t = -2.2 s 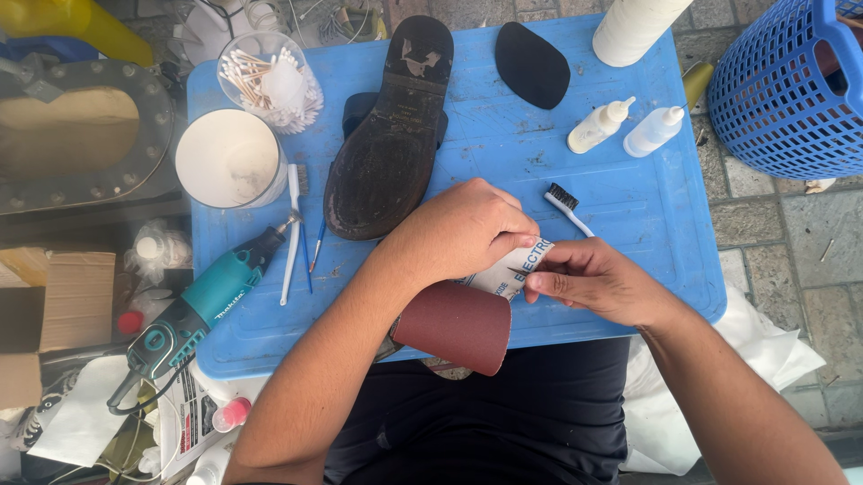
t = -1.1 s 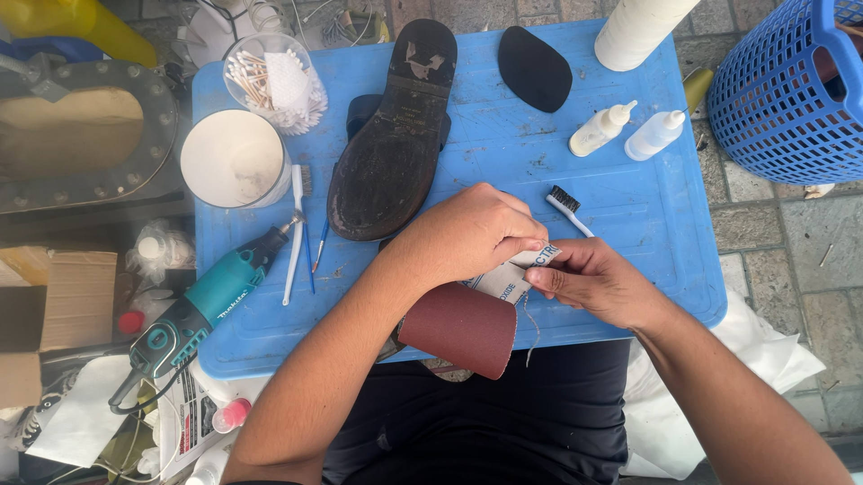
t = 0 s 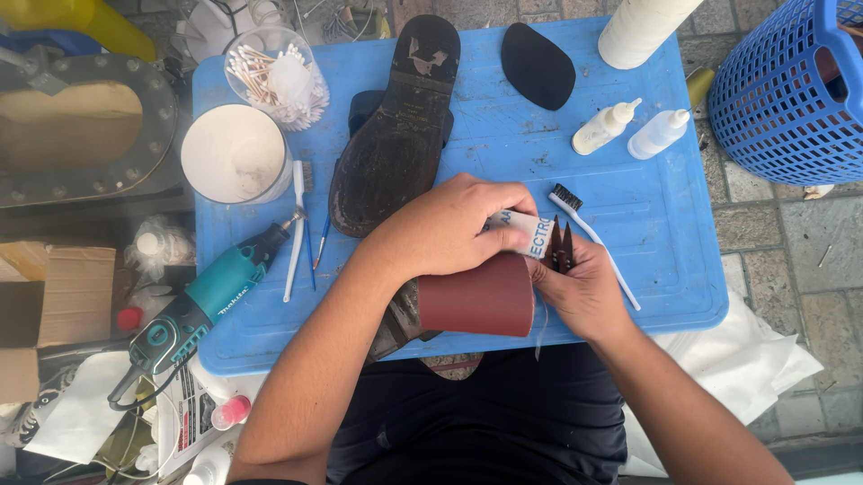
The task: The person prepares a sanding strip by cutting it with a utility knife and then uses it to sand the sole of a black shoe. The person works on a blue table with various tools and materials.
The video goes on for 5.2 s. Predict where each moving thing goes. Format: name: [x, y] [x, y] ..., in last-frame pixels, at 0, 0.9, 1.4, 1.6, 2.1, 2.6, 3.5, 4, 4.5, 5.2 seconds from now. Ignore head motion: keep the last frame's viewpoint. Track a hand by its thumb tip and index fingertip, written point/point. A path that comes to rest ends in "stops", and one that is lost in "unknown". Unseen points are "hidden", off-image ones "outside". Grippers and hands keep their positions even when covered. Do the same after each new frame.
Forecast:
reddish-brown sandpaper roll: [476, 296] [516, 299] [511, 311] [515, 319] [503, 311] [491, 310] [490, 314] [488, 318] [489, 298] [431, 290]
small sandpaper piece: hidden hidden hidden hidden [537, 239] [539, 244] [536, 254] [545, 247] [526, 181] [305, 297]
black thread snips: [561, 245] [587, 241] [591, 249] [589, 246] [580, 248] [573, 252] [572, 254] [572, 251] [550, 251] [504, 283]
left hand: [525, 236]/[528, 220] [536, 223]/[534, 209] [536, 231]/[539, 219] [537, 230]/[542, 222] [541, 231]/[541, 221] [540, 236]/[538, 228] [537, 248]/[542, 241] [537, 236]/[545, 230] [524, 175]/[519, 164] [388, 331]/[339, 285]
right hand: [523, 261]/[520, 248] [545, 250]/[542, 233] [578, 268]/[565, 247] [563, 270]/[552, 245] [544, 277]/[531, 245] [532, 276]/[526, 248] [531, 279]/[529, 256] [534, 266]/[534, 253] [531, 265]/[536, 254] [494, 297]/[497, 288]

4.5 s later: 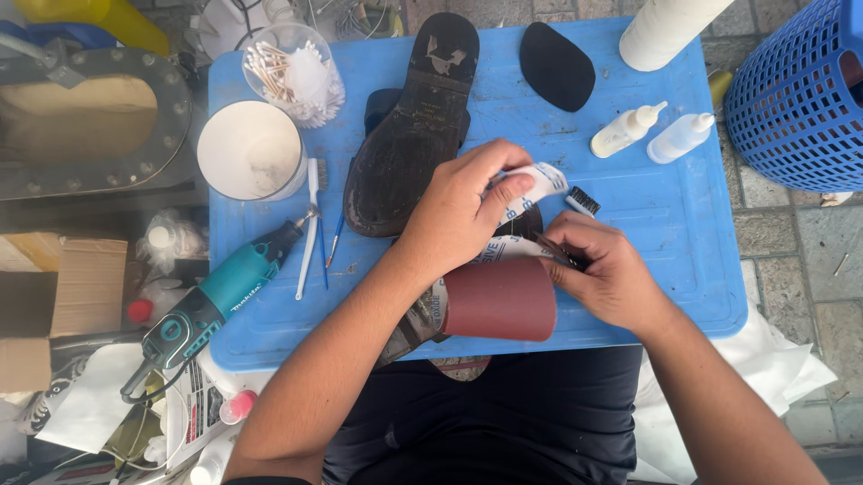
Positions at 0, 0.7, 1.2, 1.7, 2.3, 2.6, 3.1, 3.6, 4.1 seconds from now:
reddish-brown sandpaper roll: [496, 299] [459, 284] [170, 319] [159, 414] [124, 436] stops
small sandpaper piece: [534, 182] [314, 298] [37, 360] [223, 322] [490, 267] [526, 280] [517, 278] [511, 272] [508, 270]
black thread snips: [558, 252] [528, 278] [584, 260] [576, 167] [550, 193] stops
left hand: [532, 177]/[527, 165] [397, 332]/[347, 286] [160, 340]/[74, 340] [76, 399]/[139, 374] [489, 265]/[461, 224] [539, 306]/[527, 265] [512, 285]/[502, 260] [504, 291]/[503, 254] [495, 284]/[494, 260]
right hand: [538, 266]/[543, 256] [502, 298]/[504, 289] [566, 284]/[574, 240] [552, 188]/[574, 142] [537, 287]/[530, 245] [544, 293]/[559, 260] [533, 302]/[534, 268] [535, 283]/[540, 272] [532, 280]/[539, 270]

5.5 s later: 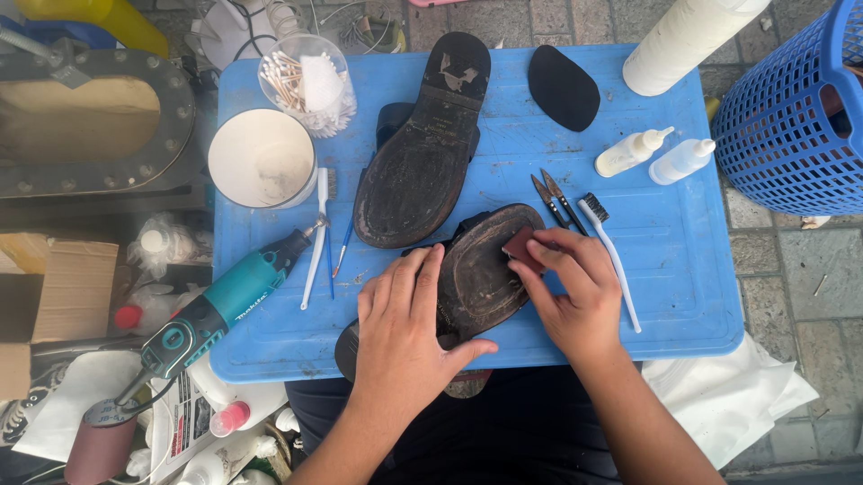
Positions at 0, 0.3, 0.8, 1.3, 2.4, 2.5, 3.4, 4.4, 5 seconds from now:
small sandpaper piece: [525, 249] [520, 246] [480, 271] [499, 248] [508, 234] [472, 271] [504, 244] [508, 260] [505, 255]
black sandal: [452, 287] [449, 287] [452, 287] [451, 286] [450, 284] [452, 282] [451, 286] [449, 290] [465, 313]
left hand: [497, 351]/[435, 246] [488, 346]/[443, 246] [489, 344]/[444, 245] [488, 346]/[443, 247] [487, 344]/[442, 247] [487, 345]/[443, 247] [486, 345]/[443, 250] [493, 343]/[425, 254] [505, 350]/[427, 269]
right hand: [514, 266]/[533, 245] [507, 264]/[511, 232] [478, 301]/[475, 271] [497, 275]/[491, 253] [506, 257]/[503, 239] [473, 296]/[471, 273] [506, 251]/[503, 237] [510, 254]/[513, 240] [501, 261]/[499, 229]

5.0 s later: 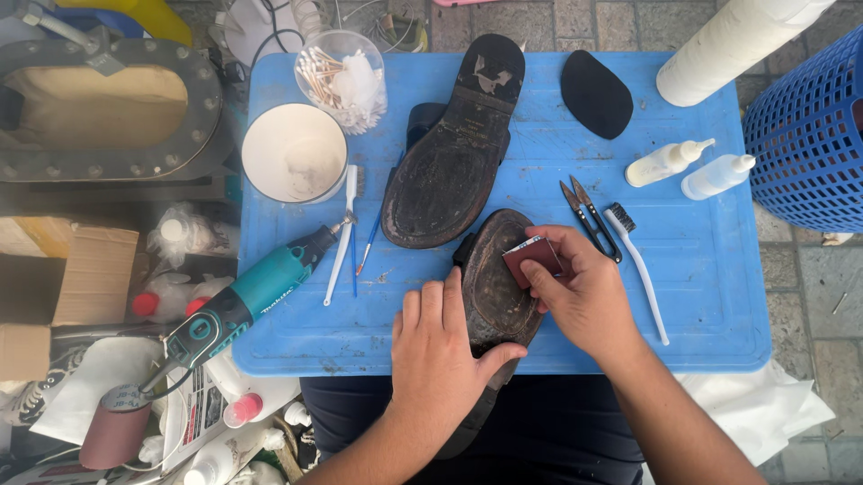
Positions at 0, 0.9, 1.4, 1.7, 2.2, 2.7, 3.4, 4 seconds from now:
small sandpaper piece: [531, 260] [483, 240] [446, 258] [441, 241] [435, 253] [438, 211] [441, 232] [442, 223]
black sandal: [488, 317] [453, 302] [454, 298] [455, 298] [457, 302] stops
left hand: [528, 356]/[452, 270] [492, 314]/[381, 236] [497, 322]/[386, 224] [497, 322]/[386, 223] [489, 316]/[389, 215] [491, 328]/[394, 218] stops
right hand: [528, 265]/[527, 233] [477, 245]/[480, 222] [440, 261]/[446, 254] [444, 244]/[442, 238] [431, 258]/[436, 246] [436, 218]/[438, 209] [438, 247]/[437, 236] [440, 222]/[442, 220]

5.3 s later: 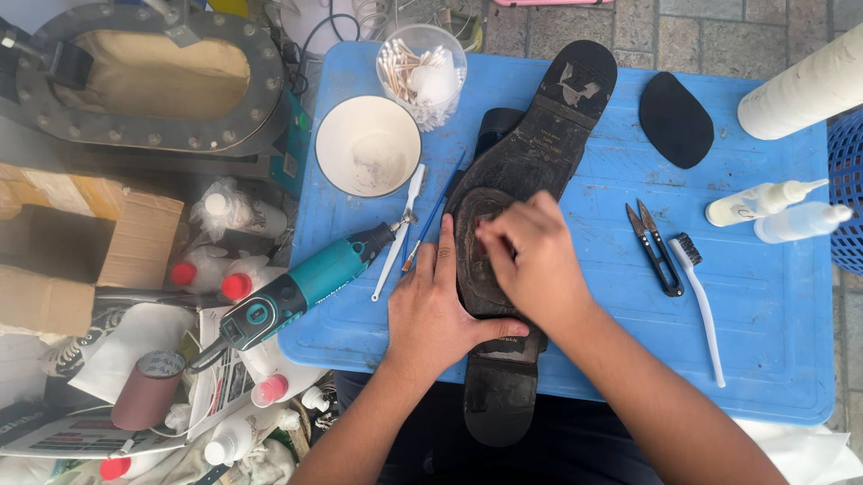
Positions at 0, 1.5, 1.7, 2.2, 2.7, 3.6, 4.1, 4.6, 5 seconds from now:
small sandpaper piece: [488, 232] [559, 258] [563, 269] [592, 252] [522, 119] [583, 195] [556, 252] [512, 272] [538, 237]
black sandal: [499, 315] [506, 307] [508, 302] [516, 284] [483, 284] [512, 288] stops
black sandal with worn heel patch: [542, 140] [542, 140] [542, 140] [542, 140] [517, 163] [546, 184] stops
left hand: [528, 341]/[440, 219] [511, 339]/[474, 199] [504, 330]/[488, 196] [534, 350]/[479, 241] [486, 359]/[426, 240] [517, 359]/[470, 244] [542, 351]/[484, 240] [541, 351]/[479, 240] [539, 355]/[477, 242]
right hand: [486, 235]/[492, 241] [550, 286]/[562, 259] [553, 294]/[566, 271] [582, 279]/[584, 249] [529, 111]/[526, 91] [602, 203]/[596, 186] [546, 280]/[548, 250] [517, 298]/[511, 270] [530, 261]/[528, 233]

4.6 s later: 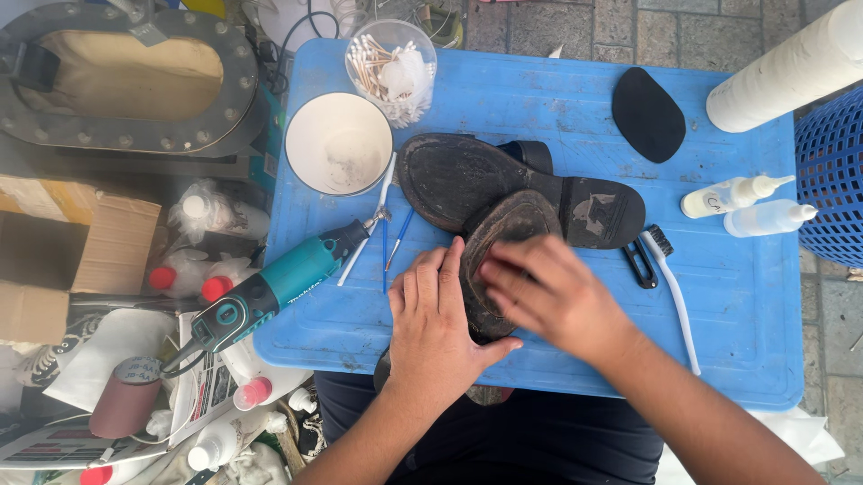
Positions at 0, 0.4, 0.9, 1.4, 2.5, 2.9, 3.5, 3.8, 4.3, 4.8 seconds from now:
small sandpaper piece: [488, 269] [513, 234] [522, 249] [545, 237] [537, 228] [529, 221] [524, 224] [513, 238] [518, 236] [526, 226]
right hand: [494, 295]/[487, 268] [506, 259]/[502, 230] [509, 264]/[519, 230] [554, 235]/[552, 207] [523, 222]/[545, 204] [508, 230]/[521, 217] [507, 223]/[520, 223] [495, 239]/[512, 243] [501, 232]/[519, 237] [508, 223]/[525, 232]

